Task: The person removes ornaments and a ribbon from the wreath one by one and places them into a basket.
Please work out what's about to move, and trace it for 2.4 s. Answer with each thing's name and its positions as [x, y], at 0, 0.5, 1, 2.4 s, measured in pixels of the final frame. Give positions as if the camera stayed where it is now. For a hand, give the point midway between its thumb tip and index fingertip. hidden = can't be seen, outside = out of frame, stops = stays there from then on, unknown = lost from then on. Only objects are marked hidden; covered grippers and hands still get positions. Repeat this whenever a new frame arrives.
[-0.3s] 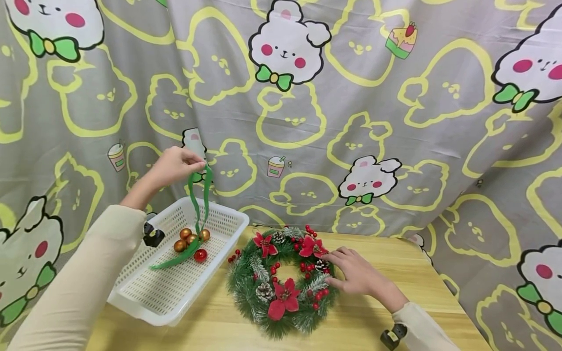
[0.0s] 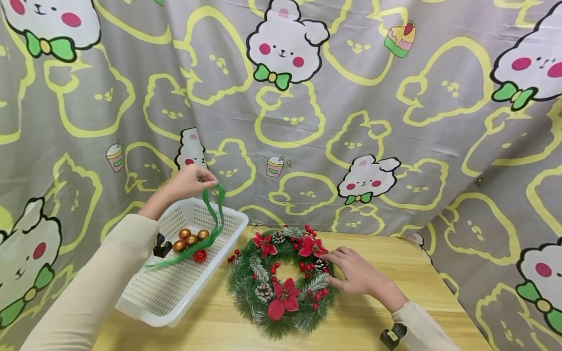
green ribbon: [209, 232] [213, 236] [203, 239] [191, 244]
left hand: [214, 185] [210, 200] [184, 213] [174, 242]

